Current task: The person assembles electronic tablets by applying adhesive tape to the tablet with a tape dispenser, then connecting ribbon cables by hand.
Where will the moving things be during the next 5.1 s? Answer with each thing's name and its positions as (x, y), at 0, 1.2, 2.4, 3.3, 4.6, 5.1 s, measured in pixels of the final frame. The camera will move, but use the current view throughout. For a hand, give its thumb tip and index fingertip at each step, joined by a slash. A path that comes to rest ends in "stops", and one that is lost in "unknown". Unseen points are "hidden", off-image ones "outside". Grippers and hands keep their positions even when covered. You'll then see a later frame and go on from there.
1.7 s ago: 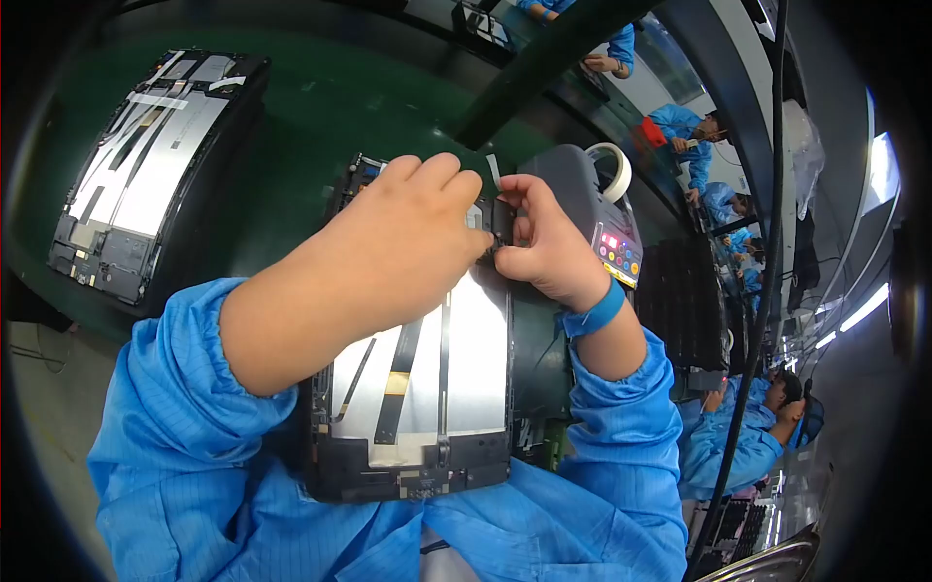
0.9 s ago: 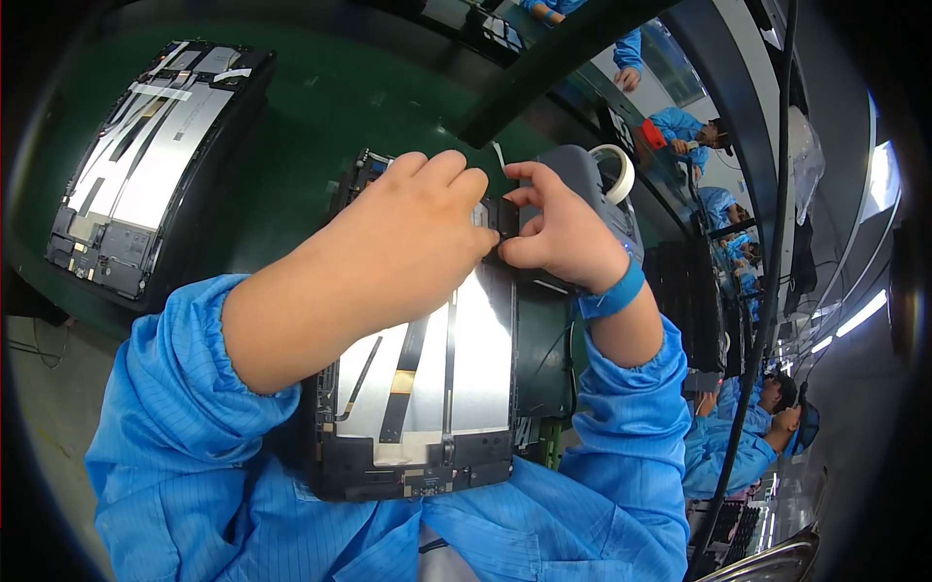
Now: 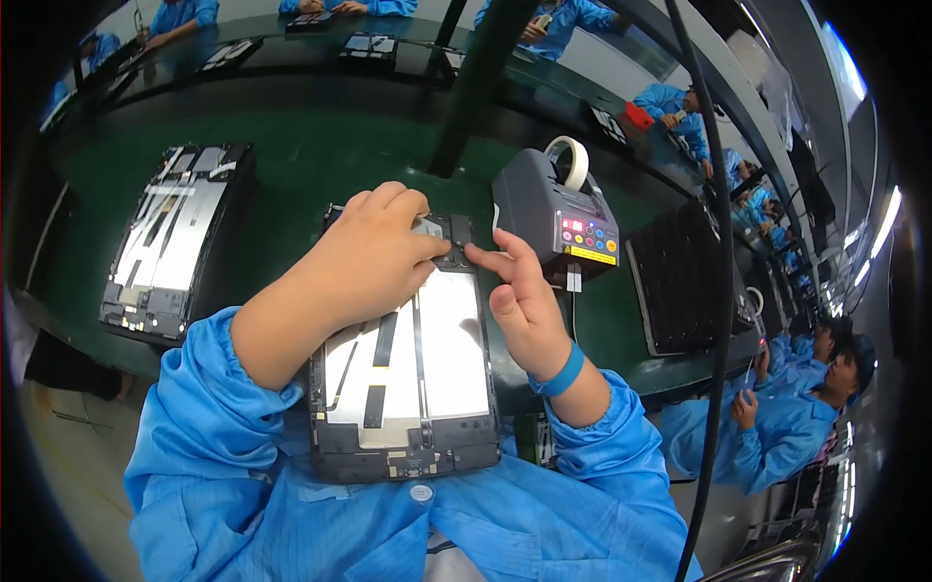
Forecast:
open tablet assembly: (403, 346) (394, 344) (403, 347) (247, 300) (162, 230) (162, 230)
white tape strip: (495, 217) (451, 193) hidden (352, 147) (220, 154) (220, 154)
white tape strip: hidden hidden hidden hidden (568, 292) (412, 383)
left hand: (422, 264)/(442, 246) (429, 269)/(436, 254) (448, 256)/(439, 249) (161, 311)/(170, 211) (334, 418)/(350, 397) (399, 401)/(393, 392)
right hand: (491, 291)/(497, 233) (451, 245)/(451, 206) (453, 257)/(467, 254) (417, 430)/(400, 280) (567, 303)/(549, 317) (416, 396)/(415, 373)

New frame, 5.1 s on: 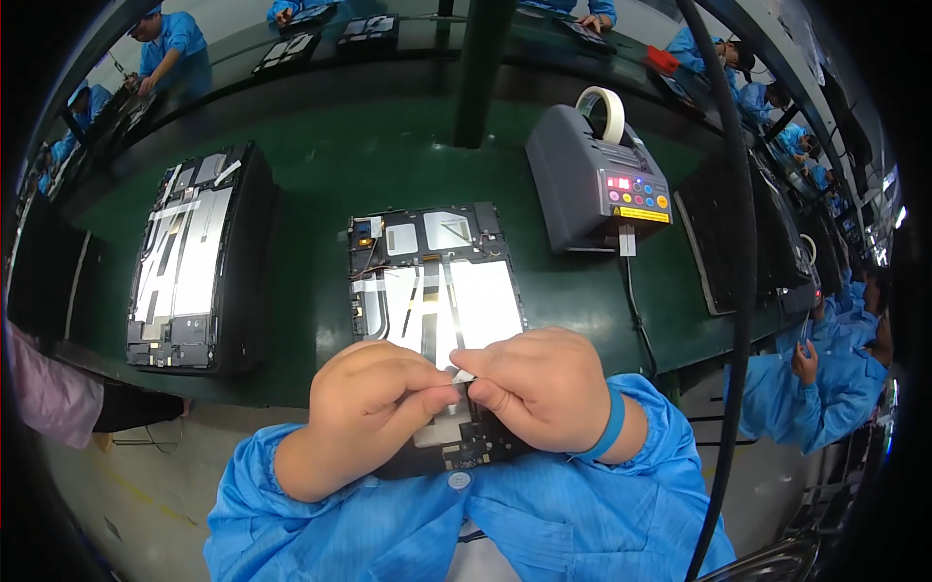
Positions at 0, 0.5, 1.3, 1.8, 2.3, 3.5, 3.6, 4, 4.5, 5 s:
white tape strip: (462, 375) (448, 369) (427, 368) (371, 289) (368, 283) (385, 283) stops
white tape strip: hidden hidden hidden (433, 266) (324, 211) (376, 266) (375, 268) (380, 255) (379, 250) (372, 232)
white tape strip: hidden hidden (524, 326) (489, 238) (329, 186) (390, 177) (380, 186) (381, 172) (375, 180) (395, 208)
left hand: (449, 398)/(441, 389) (443, 394)/(434, 370) (438, 388)/(430, 379) (362, 319)/(360, 294) (359, 296)/(360, 275) (369, 299)/(377, 270) stops
right hand: (466, 392)/(463, 367) (458, 386)/(449, 355) (510, 355)/(481, 319) (464, 299)/(459, 238) (383, 238)/(338, 206) (395, 244)/(385, 194) (384, 255)/(374, 211) (390, 229)/(389, 203) (395, 232)/(391, 202) (421, 249)/(392, 211)

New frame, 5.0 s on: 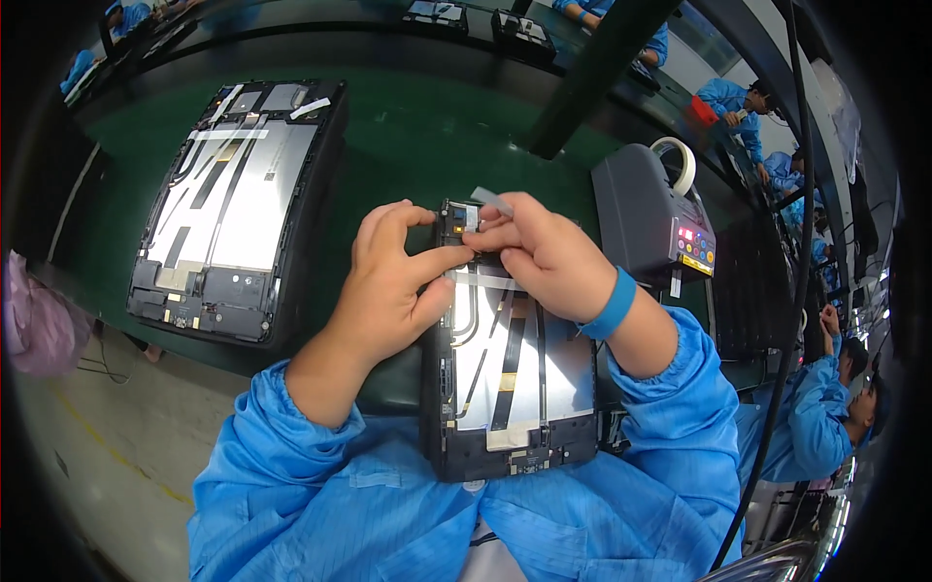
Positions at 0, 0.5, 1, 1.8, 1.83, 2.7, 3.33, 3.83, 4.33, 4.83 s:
white tape strip: (491, 201) (550, 261) (621, 344) (581, 210) (579, 209) (568, 225) (559, 261) (557, 253) (557, 256) (593, 243)
left hand: (438, 283)/(457, 254) (497, 372)/(494, 311) (579, 345)/(587, 321) (539, 288)/(549, 257) (539, 287)/(548, 255) (536, 300)/(555, 255) (532, 282)/(550, 250) (549, 262)/(542, 251) (538, 266)/(547, 226) (473, 501)/(424, 333)
right hand: (506, 249)/(487, 203) (508, 352)/(489, 314) (597, 359)/(604, 350) (583, 276)/(589, 221) (581, 277)/(585, 222) (587, 277)/(580, 236) (562, 248)/(564, 251) (553, 251)/(565, 256) (569, 244)/(578, 238) (620, 401)/(602, 301)

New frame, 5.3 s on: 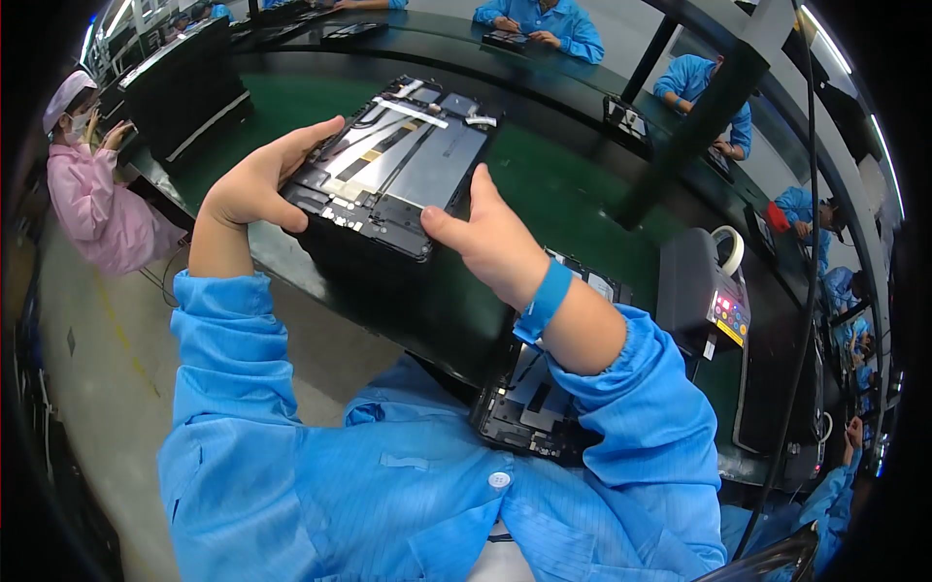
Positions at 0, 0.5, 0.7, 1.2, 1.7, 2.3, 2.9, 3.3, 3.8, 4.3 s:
open tablet assembly: (396, 160) (382, 163) (389, 164) (392, 168) (391, 156) (395, 161) (397, 159) (414, 147) stops
open tablet assembly: (536, 378) (536, 378) (536, 378) (536, 378) (536, 378) (536, 378) (536, 378) (536, 378) (543, 363) (549, 348)
left hand: (303, 225)/(337, 117) (269, 191)/(281, 163) (260, 199)/(290, 179) (259, 191)/(289, 174) (263, 205)/(292, 178) (275, 220)/(303, 201) (276, 220)/(304, 198) (351, 302)/(338, 274) unknown
right hand: (421, 212)/(474, 167) (492, 137)/(488, 132) (513, 119)/(494, 135) (516, 122)/(482, 130) (522, 113)/(477, 115) (513, 126)/(472, 138) (516, 123)/(475, 136) (608, 187)/(582, 170) (711, 381)/(705, 372) (709, 344)/(685, 348)

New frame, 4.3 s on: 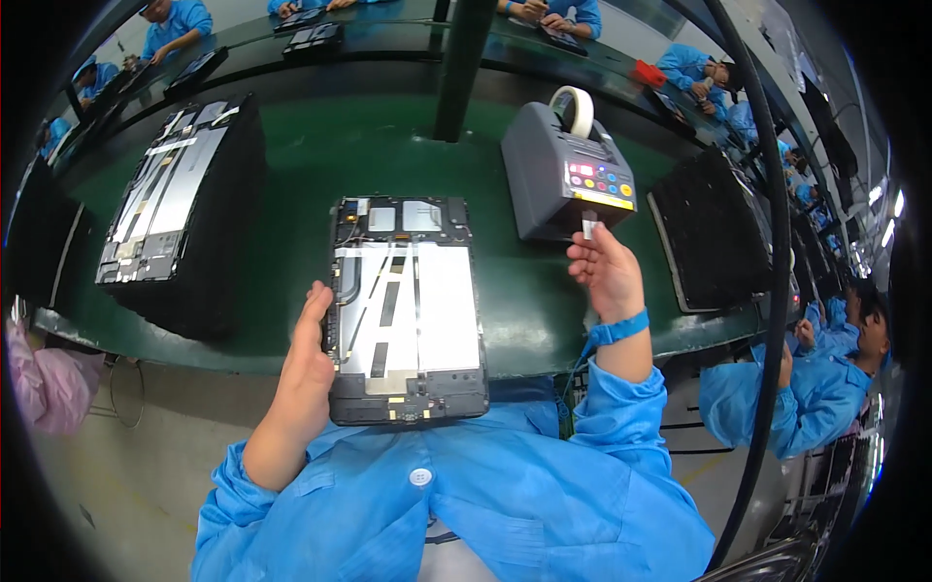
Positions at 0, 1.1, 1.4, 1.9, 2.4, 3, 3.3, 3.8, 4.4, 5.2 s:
white tape strip: (588, 228) (378, 342) (344, 245) (354, 249) (371, 249) stops
white tape strip: hidden hidden hidden (308, 184) (343, 179) (341, 235) (340, 232) (342, 231) (347, 216) (345, 208)
white tape strip: hidden (426, 291) (392, 196) (329, 181) (372, 161) (376, 172) (383, 157) (375, 171) (364, 168) (381, 196)
left hand: (315, 356)/(327, 290) (379, 360)/(369, 349) (339, 275)/(336, 256) (348, 273)/(348, 252) (345, 264)/(360, 240) stops
right hand: (599, 224)/(574, 239) (406, 346)/(394, 309) (388, 258)/(376, 214) (368, 213)/(337, 189) (386, 217)/(375, 183) (376, 230)/(370, 193) (376, 217)/(380, 188) (375, 226)/(378, 201) (382, 222)/(380, 191) (405, 236)/(378, 210)

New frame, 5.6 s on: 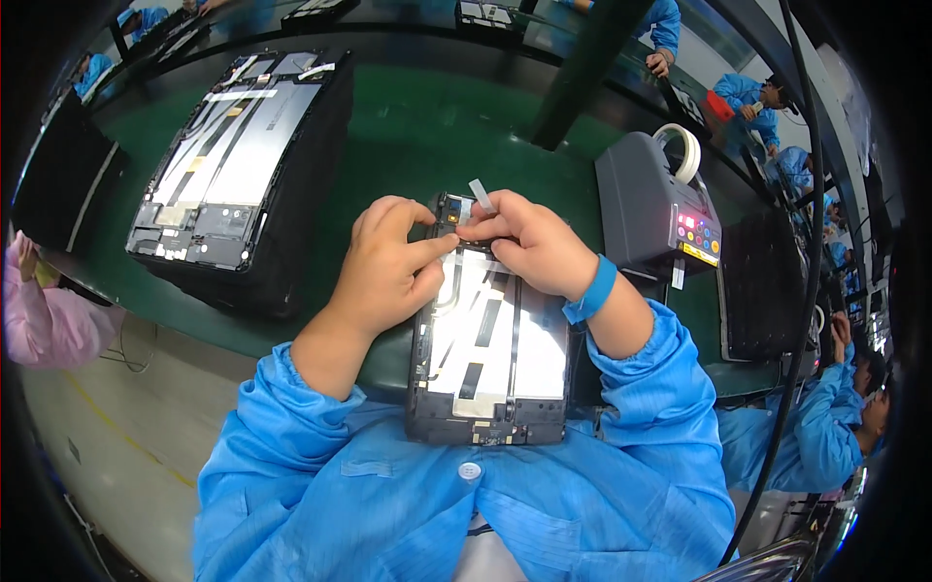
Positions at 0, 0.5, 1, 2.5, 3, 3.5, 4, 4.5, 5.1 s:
open tablet assembly: (491, 327) (491, 327) (491, 327) (491, 327) (491, 327) (491, 327) (475, 329) (460, 335) (460, 335)
white tape strip: (465, 214) hidden hidden (481, 225) (481, 225) (481, 225) (449, 216) hidden hidden
white tape strip: (481, 194) (464, 183) (477, 178) (475, 214) (516, 274) (558, 341) (554, 295) (549, 183) (524, 264)
left hand: (430, 264)/(449, 243) (427, 256)/(445, 236) (446, 238)/(440, 230) (431, 236)/(442, 233) (487, 385)/(488, 355) (534, 334)/(543, 305) (529, 281)/(546, 265) (505, 280)/(514, 265) (494, 256)/(509, 255)
right hand: (499, 246)/(476, 217) (485, 235)/(461, 208) (491, 237)/(475, 197) (490, 270)/(478, 232) (522, 387)/(520, 383) (576, 347)/(577, 346) (533, 353)/(557, 302) (526, 247)/(543, 200) (539, 264)/(540, 261)

